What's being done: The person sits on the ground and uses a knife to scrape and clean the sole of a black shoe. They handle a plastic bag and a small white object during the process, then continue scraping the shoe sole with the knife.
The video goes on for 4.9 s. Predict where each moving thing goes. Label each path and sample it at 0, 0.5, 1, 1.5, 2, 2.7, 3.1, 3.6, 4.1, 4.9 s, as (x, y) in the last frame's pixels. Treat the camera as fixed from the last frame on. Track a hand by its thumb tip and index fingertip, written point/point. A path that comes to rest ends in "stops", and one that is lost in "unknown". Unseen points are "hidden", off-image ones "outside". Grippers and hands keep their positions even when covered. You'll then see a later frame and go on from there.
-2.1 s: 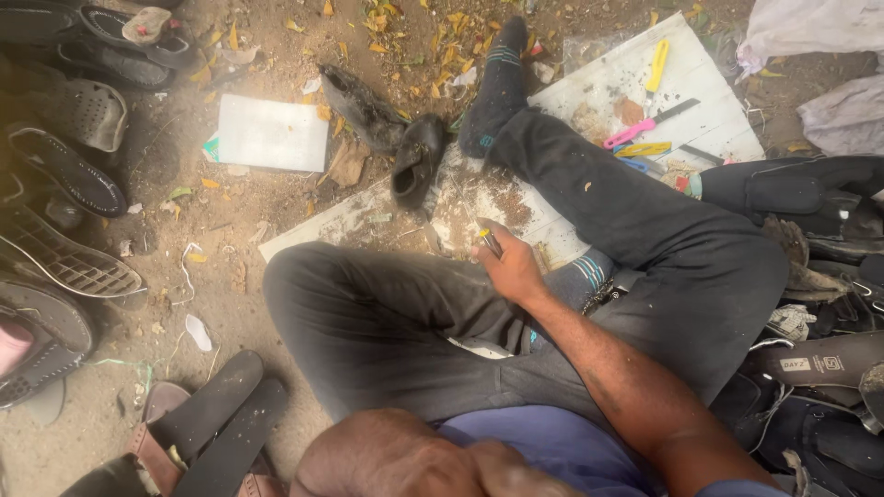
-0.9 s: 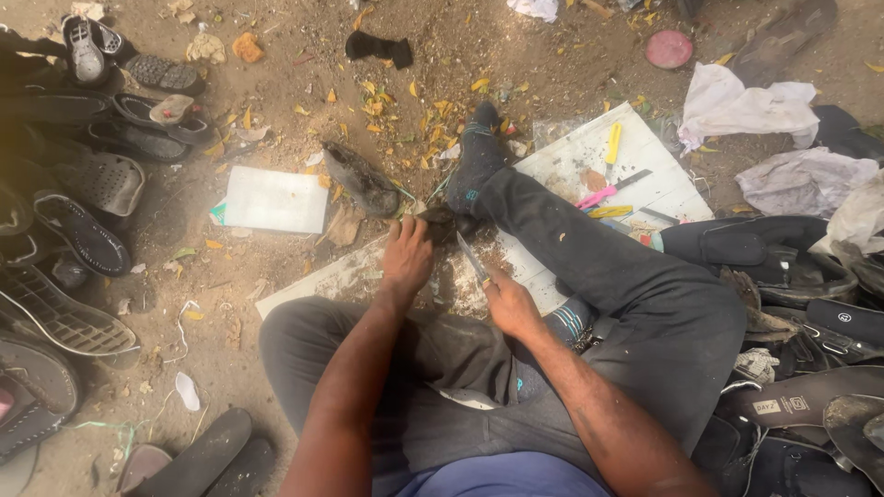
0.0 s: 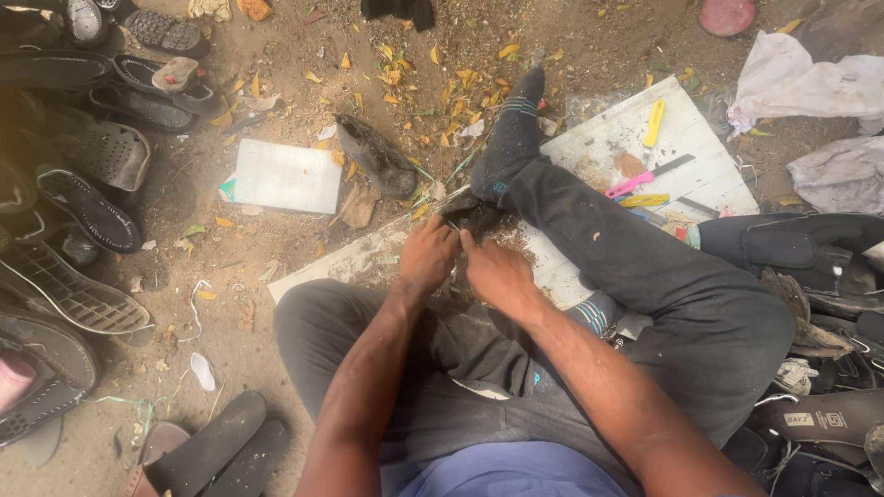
yellow-handled knife: (470, 244) (472, 243) (485, 259) (477, 258) (464, 246) (471, 293) (487, 288) (483, 290) (496, 315) (527, 304)
black shoe: (470, 218) (468, 215) (468, 220) (471, 220) (470, 220) (483, 230) (508, 234) (513, 237) (516, 237) (534, 247)
left hand: (452, 246)/(454, 242) (451, 243)/(450, 243) (449, 236)/(448, 232) (452, 242)/(452, 235) (452, 241)/(450, 238) (468, 248)/(462, 241) (486, 251)/(488, 251) (485, 253)/(489, 251) (508, 266)/(502, 259) (541, 260)/(536, 261)
right hand: (483, 266)/(468, 228) (487, 286)/(476, 243) (509, 292)/(496, 251) (490, 293)/(479, 254) (464, 259)/(461, 234) (468, 301)/(471, 275) (485, 304)/(492, 271) (475, 301)/(477, 278) (489, 316)/(491, 330) (517, 294)/(518, 304)

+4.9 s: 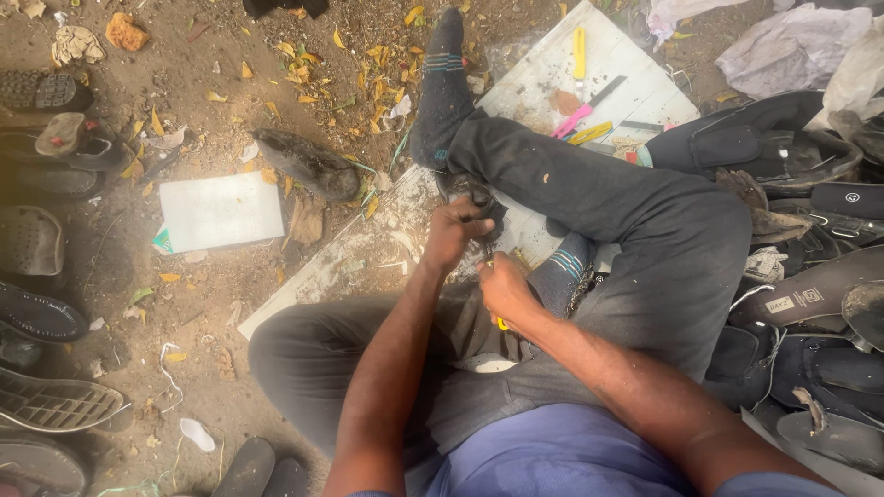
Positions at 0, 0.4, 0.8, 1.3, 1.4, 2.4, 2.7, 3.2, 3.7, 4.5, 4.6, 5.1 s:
yellow-handled knife: (492, 269) (482, 261) (473, 264) (493, 284) (496, 271) (461, 257) (471, 238) (465, 248) (455, 264) (477, 234) (474, 232) (478, 245)
black shoe: (477, 214) (480, 215) (476, 214) (474, 215) (445, 210) (410, 216) (421, 223) (422, 215) (424, 209) (443, 220) stops
left hand: (493, 223)/(488, 225) (488, 222)/(489, 220) (470, 210)/(472, 209) (468, 235)/(472, 231) (471, 234)/(469, 228) (429, 194)/(428, 194) (434, 191)/(426, 192) (422, 195)/(422, 190) (399, 192)/(403, 189) (430, 197)/(423, 205) stops
right hand: (479, 263)/(484, 271) (470, 264)/(474, 264) (459, 261)/(463, 256) (479, 282)/(481, 286) (483, 274)/(483, 279) (451, 258)/(462, 261) (463, 232)/(463, 241) (450, 240)/(461, 245) (449, 263)/(459, 256) (470, 238)/(475, 240) (470, 238)/(476, 237) (476, 250)/(483, 258)

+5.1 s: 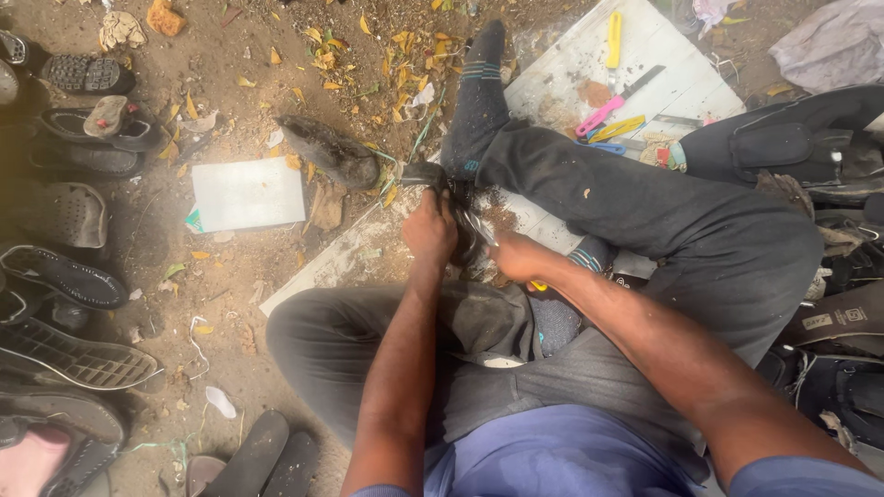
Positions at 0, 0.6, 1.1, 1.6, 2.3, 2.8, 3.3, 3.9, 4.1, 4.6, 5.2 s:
yellow-handled knife: (493, 243) (497, 273) (489, 276) (522, 305) (520, 265) (505, 281) (487, 275) (472, 281) (495, 290) (512, 265) (511, 261)
black shoe: (457, 214) (457, 216) (458, 214) (471, 216) (477, 214) (473, 209) (482, 216) stops
black shoe piece: hidden hidden hidden hidden hidden hidden hidden (434, 264) (398, 236) (408, 230) (429, 235)
left hand: (444, 193)/(437, 201) (432, 188)/(428, 199) (433, 187)/(430, 199) (442, 193)/(437, 206) (442, 192)/(440, 206) (431, 191)/(441, 204) (432, 197)/(445, 204) (411, 208)/(381, 195) (447, 205)/(439, 196) (438, 200)/(437, 202) (777, 270)/(763, 237)
right hand: (491, 248)/(498, 256) (484, 272)/(497, 287) (476, 272)/(476, 284) (511, 310)/(513, 319) (507, 264)/(512, 270) (491, 282)/(488, 281) (474, 264)/(475, 272) (477, 300)/(487, 296) (497, 303)/(509, 296) (502, 270)/(512, 250) (506, 267)/(516, 240)

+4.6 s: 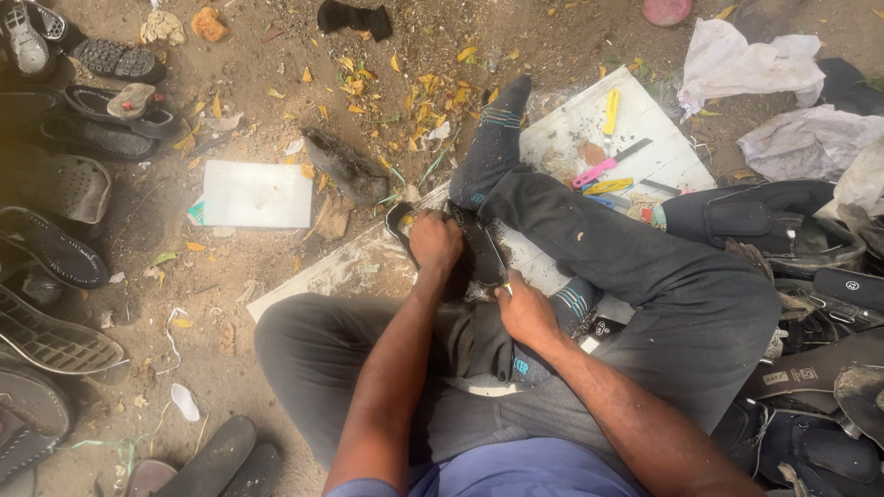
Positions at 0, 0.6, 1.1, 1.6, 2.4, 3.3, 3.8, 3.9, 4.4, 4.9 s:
yellow-handled knife: (507, 287) (506, 284) (471, 242) (471, 242) (488, 285) (509, 248) (498, 228) (494, 234) (490, 233) (497, 243)
black shoe: (478, 248) (483, 244) (458, 247) (460, 245) (474, 228) (476, 232) (197, 141) outside hidden hidden
black shoe piece: (414, 242) (433, 249) (406, 250) (396, 251) (377, 263) hidden hidden hidden hidden hidden
dusty gray-brown shoe: (345, 167) (345, 167) (345, 167) (345, 167) (345, 167) (345, 167) (345, 167) (345, 167) (365, 169) (434, 219)
left hand: (446, 218)/(444, 220) (747, 304)/(737, 276) (446, 224)/(439, 227) (446, 227)/(440, 234) (407, 218)/(404, 231) (473, 234)/(473, 249) (236, 170)/(252, 159) (227, 140)/(221, 113) (359, 181)/(340, 169) (446, 236)/(422, 222)
right hand: (498, 290)/(509, 274) (501, 289)/(513, 266) (476, 247)/(468, 218) (476, 253)/(465, 225) (496, 294)/(478, 269) (510, 258)/(509, 227) (498, 245)/(497, 212) (492, 248)/(492, 214) (489, 252)/(488, 218) (498, 259)/(495, 225)

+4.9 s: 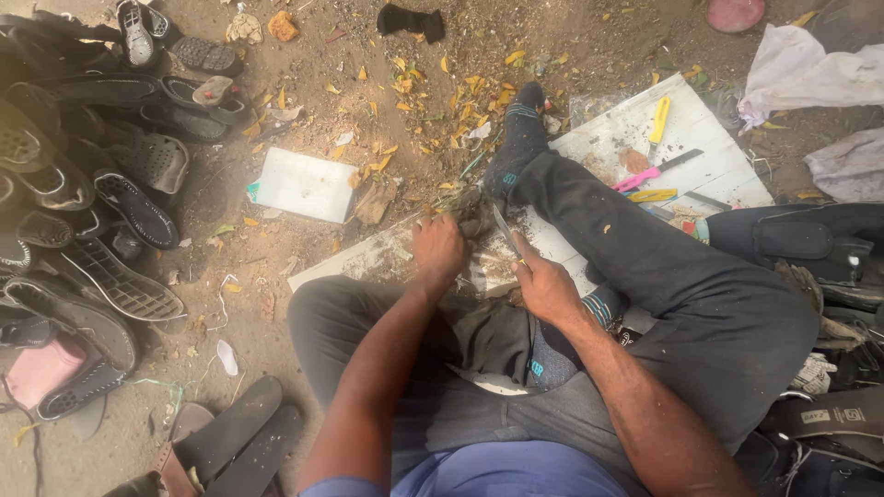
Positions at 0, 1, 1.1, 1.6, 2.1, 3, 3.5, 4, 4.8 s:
yellow-handled knife: (515, 248) (480, 249) (472, 243) (468, 237) (468, 242) (482, 255) (483, 248) (485, 273) (498, 288)
dusty gray-brown shoe: (460, 221) (462, 220) (461, 218) (459, 206) (461, 212) (470, 218) (479, 214) (482, 215) (498, 225)
left hand: (470, 239)/(448, 223) (449, 240)/(441, 230) (451, 239)/(441, 230) (455, 240)/(446, 231) (454, 238)/(446, 230) (464, 238)/(457, 236) (477, 244)/(471, 245) (476, 236)/(476, 240) (498, 237)/(501, 237)
right hand: (514, 265)/(515, 230) (482, 263)/(486, 243) (473, 253)/(480, 248) (466, 249)/(476, 251) (472, 253)/(477, 257) (482, 255)/(484, 269) (480, 255)/(480, 261) (483, 276)/(486, 282) (494, 284)/(491, 292)

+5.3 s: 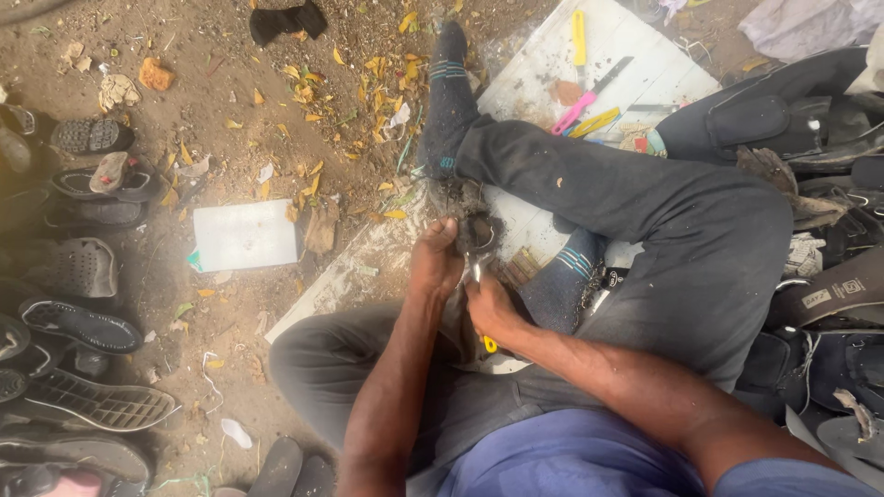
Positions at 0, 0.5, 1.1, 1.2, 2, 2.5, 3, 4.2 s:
yellow-handled knife: (478, 282) (497, 271) (498, 240) (479, 228) (473, 245) (468, 241) (454, 251) (468, 270)
dusty gray-brown shoe: (461, 215) (470, 213) (437, 233) (432, 230) (427, 229) (426, 222) stops
left hand: (452, 217)/(456, 221) (468, 241)/(477, 233) (465, 223)/(462, 227) (455, 213)/(452, 221) (437, 189)/(437, 197) (425, 189)/(428, 203) (411, 189)/(419, 193) (440, 204)/(418, 198)
right hand: (470, 278)/(470, 270) (485, 272)/(486, 280) (493, 245)/(494, 247) (476, 234)/(482, 240) (465, 245)/(464, 249) (459, 241)/(462, 250) (447, 262)/(453, 271) (463, 275)/(468, 290)

